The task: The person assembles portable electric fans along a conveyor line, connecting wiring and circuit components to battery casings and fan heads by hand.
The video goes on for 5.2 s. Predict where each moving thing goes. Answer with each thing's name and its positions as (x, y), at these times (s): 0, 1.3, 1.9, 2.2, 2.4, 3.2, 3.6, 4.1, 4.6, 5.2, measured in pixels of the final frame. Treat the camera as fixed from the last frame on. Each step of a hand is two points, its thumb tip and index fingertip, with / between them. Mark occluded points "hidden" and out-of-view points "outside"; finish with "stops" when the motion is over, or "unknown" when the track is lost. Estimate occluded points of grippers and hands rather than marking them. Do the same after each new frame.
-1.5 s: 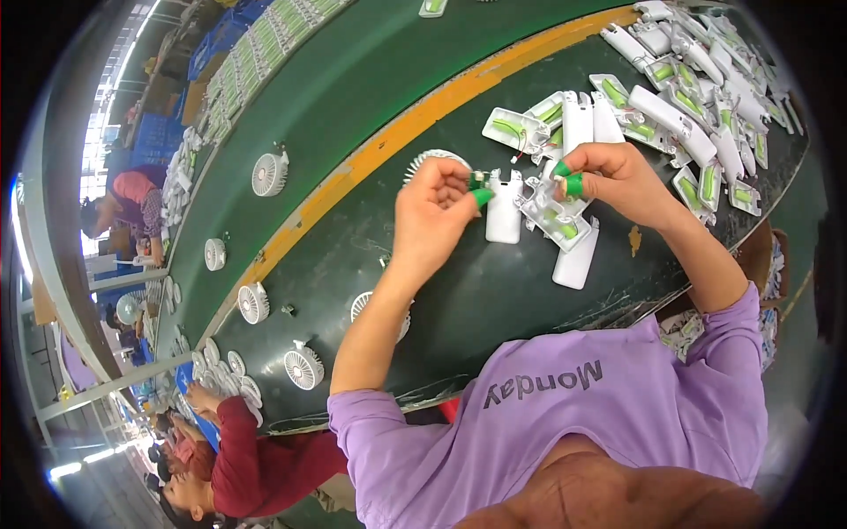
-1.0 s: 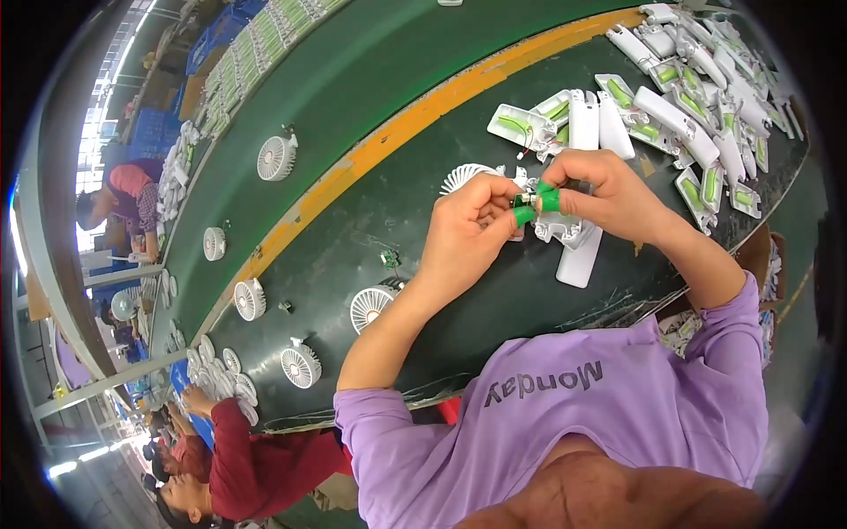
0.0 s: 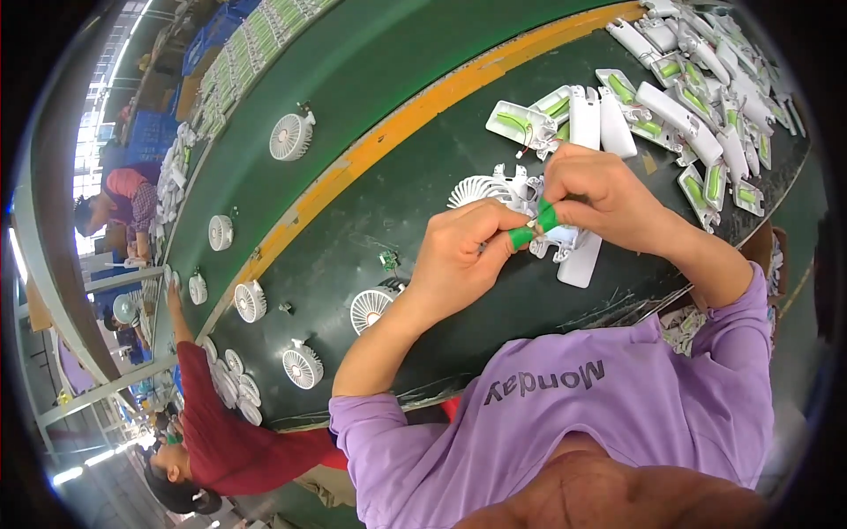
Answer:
white round fan head: (476, 193) (407, 62) stops
white round fan head: (291, 136) (295, 155) (364, 119) (427, 118) (436, 123) (484, 150) (489, 189) (487, 194) (454, 13) (454, 13)
white round fan head: (221, 233) (221, 233) (221, 233) (221, 233) (221, 233) (221, 233) (221, 233) (221, 233) (221, 233) (313, 127)
white casing with green battery: (556, 235) (431, 13) (431, 13) (431, 13) (431, 13) (431, 13) (431, 13) (431, 13) hidden hidden
white casing with green battery: (520, 124) (520, 124) (511, 123) (535, 155) (536, 163) (541, 190) (544, 198) (524, 150) (440, 2) (440, 2)
white casing with green battery: (567, 216) (567, 216) (567, 216) (567, 216) (567, 216) (567, 216) (567, 216) (567, 216) (560, 216) (546, 177)
left hand: (519, 231)/(522, 228) (337, 123)/(322, 109) (367, 142)/(363, 125) (438, 155)/(426, 121) (463, 160)/(453, 124) (488, 173)/(489, 152) (493, 191)/(502, 174) (468, 135)/(475, 126) (365, 81)/(342, 55) (350, 134)/(350, 126)
right hand: (556, 218)/(563, 207) (448, 445)/(376, 399) (536, 158)/(520, 150) (531, 128)/(513, 120) (528, 138)/(508, 117) (531, 159)/(529, 148) (529, 172)/(537, 160) (507, 122)/(505, 116) (571, 193)/(562, 183) (535, 157)/(517, 155)

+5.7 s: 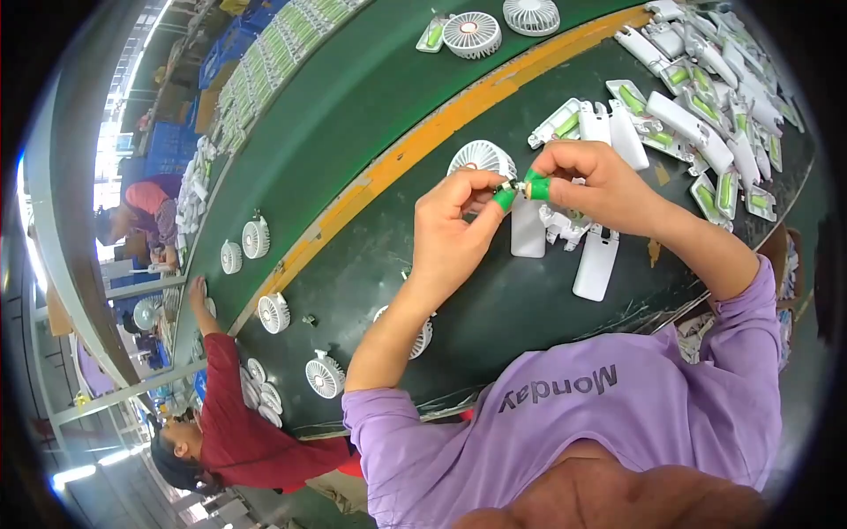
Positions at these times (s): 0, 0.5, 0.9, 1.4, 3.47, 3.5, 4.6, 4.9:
white round fan head: (482, 165) (495, 183) (480, 188) (388, 56) stops
white round fan head: (255, 238) (255, 238) (255, 238) (255, 238) (358, 157) (362, 153) (449, 157) (455, 156)
white casing with green battery: (565, 222) (566, 228) (501, 152) (399, 14) stops
white casing with green battery: (557, 124) (557, 124) (557, 124) (557, 124) (548, 133) (547, 132) (552, 179) (562, 176)
left hand: (497, 197)/(499, 182) (515, 221)/(525, 209) (457, 128)/(462, 121) (312, 146)/(287, 129) (377, 171)/(375, 148) (383, 168)/(381, 146) (494, 174)/(493, 162) (501, 179)/(498, 166)
right hand: (543, 191)/(541, 189) (553, 201)/(555, 197) (549, 133)/(535, 108) (559, 244)/(508, 240) (582, 156)/(561, 133) (582, 155)/(562, 132) (544, 151)/(532, 149) (539, 149)/(527, 154)

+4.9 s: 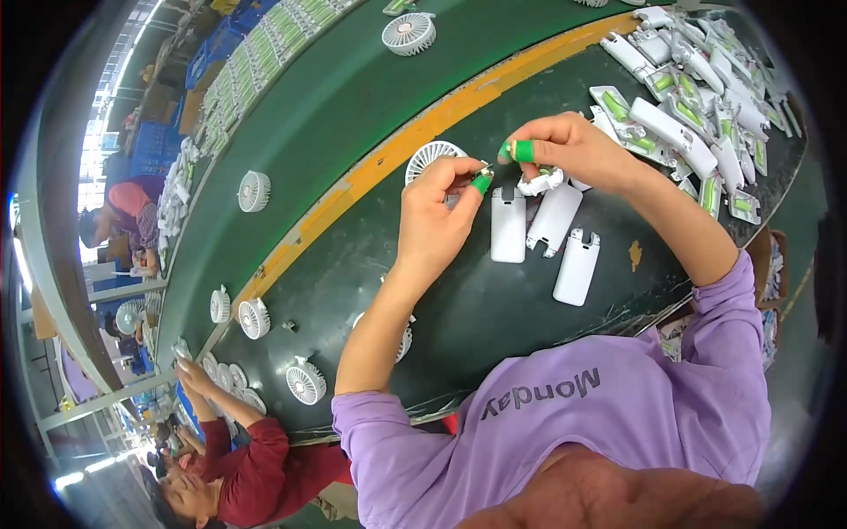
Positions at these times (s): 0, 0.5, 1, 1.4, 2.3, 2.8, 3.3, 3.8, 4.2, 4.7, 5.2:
white round fan head: (433, 163) (437, 165) (450, 170) (454, 172) (467, 183) (468, 205) (487, 47) stops
white round fan head: (254, 190) (254, 190) (254, 190) (254, 190) (254, 190) (254, 190) (254, 190) (328, 98) (341, 98) (299, 157) (371, 138)
white casing with green battery: (541, 181) (523, 201) (527, 195) (526, 199) (545, 217) (532, 176) outside stops
white casing with green battery: hidden hidden hidden hidden hidden hidden hidden hidden hidden (598, 143) (570, 137)
white casing with green battery: (553, 218) (553, 218) (553, 218) (553, 218) (553, 218) (553, 218) (553, 218) (553, 218) (553, 218) (603, 169) (588, 196)
left hand: (479, 185)/(477, 171) (486, 184)/(486, 169) (491, 190)/(496, 177) (493, 190)/(498, 177) (502, 215)/(512, 204) (485, 165)/(495, 162) (617, 189)/(636, 152) (353, 107)/(320, 88) (358, 99)/(328, 85) (332, 131)/(324, 111) (368, 130)/(365, 124)
right hand: (519, 155)/(507, 159) (522, 171)/(508, 169) (523, 173)/(529, 168) (533, 181)/(533, 173) (546, 193)/(551, 186) (536, 148)/(525, 133) (500, 118)/(478, 114) (573, 161)/(555, 136) (550, 177)/(534, 163) (585, 124)/(573, 103) (564, 117)/(544, 111)

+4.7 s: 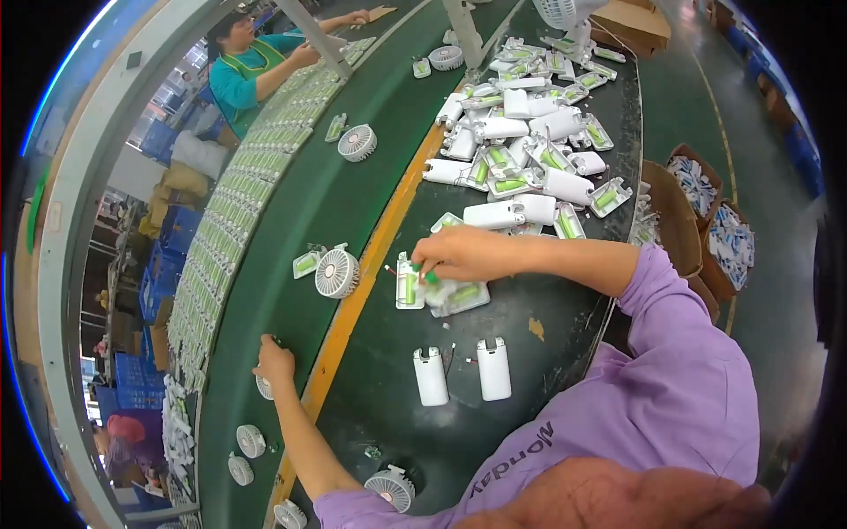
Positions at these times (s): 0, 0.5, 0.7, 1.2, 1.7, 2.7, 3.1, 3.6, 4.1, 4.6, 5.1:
white round fan head: (266, 384) (305, 361) (334, 331) (367, 341) (372, 353) (320, 322) stops
white round fan head: (250, 440) (250, 440) (250, 440) (250, 440) (250, 440) (259, 398) (295, 362) (323, 369) (317, 389) (353, 409) (341, 394)
white casing with green battery: (441, 288) (419, 307) (401, 328) (392, 377) (396, 384) (344, 223) stops
white casing with green battery: (409, 280) (409, 280) (409, 280) (409, 280) (409, 280) (413, 288) (410, 305) (414, 347) (408, 362) (405, 367) (408, 377)
white casing with green battery: (462, 298) (465, 323) stops
left hand: (282, 352)/(268, 339) (303, 352)/(299, 347) (333, 340)/(326, 332) (396, 344)/(393, 336) (399, 357)/(402, 348) (289, 406)/(285, 391) (324, 372)/(317, 345) (374, 351)/(354, 332) (381, 359)/(360, 335) (385, 363)/(382, 344) (395, 368)/(398, 355)
right hand: (433, 272)/(417, 262) (416, 277)/(404, 280) (406, 296)/(397, 298) (412, 323)/(409, 316) (418, 333)/(420, 326) (395, 284)/(389, 277) (393, 286)/(380, 284) (407, 323)/(397, 322) (400, 334)/(395, 333) (406, 336)/(404, 331) (415, 344)/(418, 335)

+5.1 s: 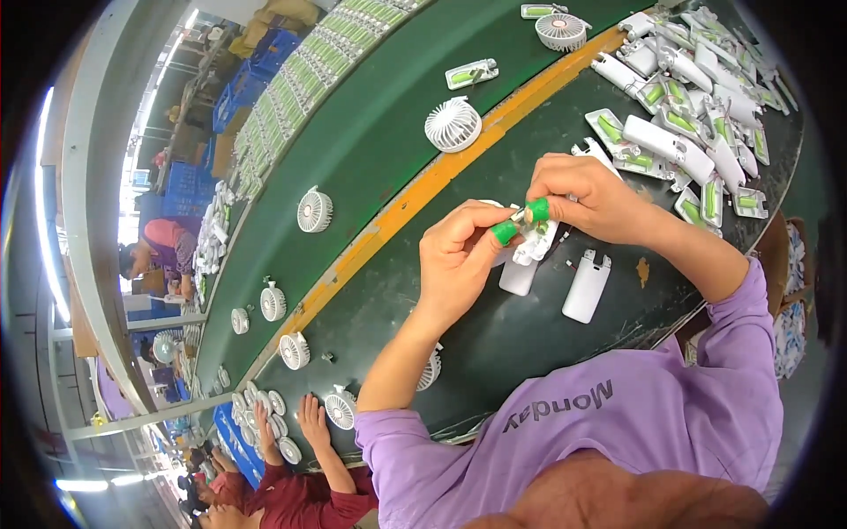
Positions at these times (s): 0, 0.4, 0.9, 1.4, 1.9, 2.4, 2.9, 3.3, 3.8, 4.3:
white round fan head: (490, 214) (488, 215) (496, 214) (476, 192) (483, 85) stops
white round fan head: (314, 212) (314, 212) (314, 212) (314, 212) (350, 175) (324, 215) (326, 230) (339, 216) (406, 185) (474, 194)
white casing with green battery: (535, 242) (541, 242) (541, 244) (448, 118) (444, 74) stops
white casing with green battery: (591, 222) (591, 222) (591, 222) (591, 222) (574, 212) (572, 194) (568, 202) (561, 206) (543, 203) (532, 225)
left hand: (505, 228)/(516, 216) (512, 232)/(518, 217) (516, 237)/(523, 224) (414, 118)/(419, 114) (372, 162)/(351, 153) (353, 188)/(336, 173) (355, 207)/(345, 200) (379, 204)/(378, 192) (433, 193)/(429, 185) (500, 215)/(502, 202)
right hand: (540, 213)/(545, 206) (549, 218)/(551, 205) (541, 219)/(551, 209) (553, 109)/(549, 101) (583, 240)/(572, 231) (575, 188)/(559, 178) (567, 183)/(560, 171) (556, 188)/(544, 178) (544, 194)/(540, 192) (538, 206)/(533, 201)

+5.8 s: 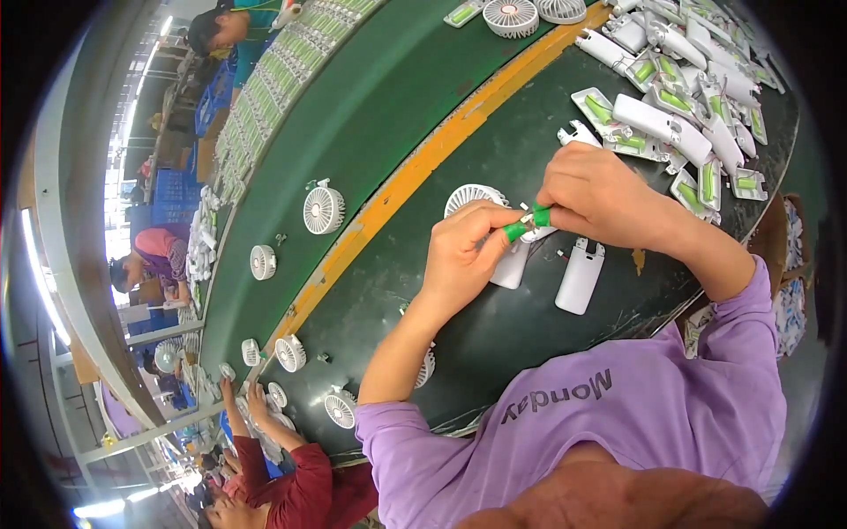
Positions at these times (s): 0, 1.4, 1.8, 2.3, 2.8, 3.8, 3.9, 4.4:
white round fan head: (474, 205) (442, 95) stops
white round fan head: (323, 209) (327, 207) (352, 203) (426, 171) (447, 189) (486, 203) (485, 203) (465, 178)
white casing with green battery: (536, 230) (405, 72) stops
white casing with green battery: (511, 264) (511, 264) (545, 195) (545, 188) (553, 221) (548, 242) (547, 242) (463, 111)
left hand: (511, 228)/(518, 216) (372, 170)/(357, 172) (397, 181)/(389, 168) (461, 191)/(452, 162) (496, 208)/(497, 176) (508, 230)/(517, 217) (508, 232)/(520, 221) (412, 113)/(415, 104)
right hand: (554, 214)/(555, 203) (560, 227)/(554, 219) (552, 164)/(542, 152) (548, 174)/(534, 161) (542, 189)/(530, 185) (544, 218)/(548, 211) (544, 216)/(548, 209) (548, 132)/(539, 110)

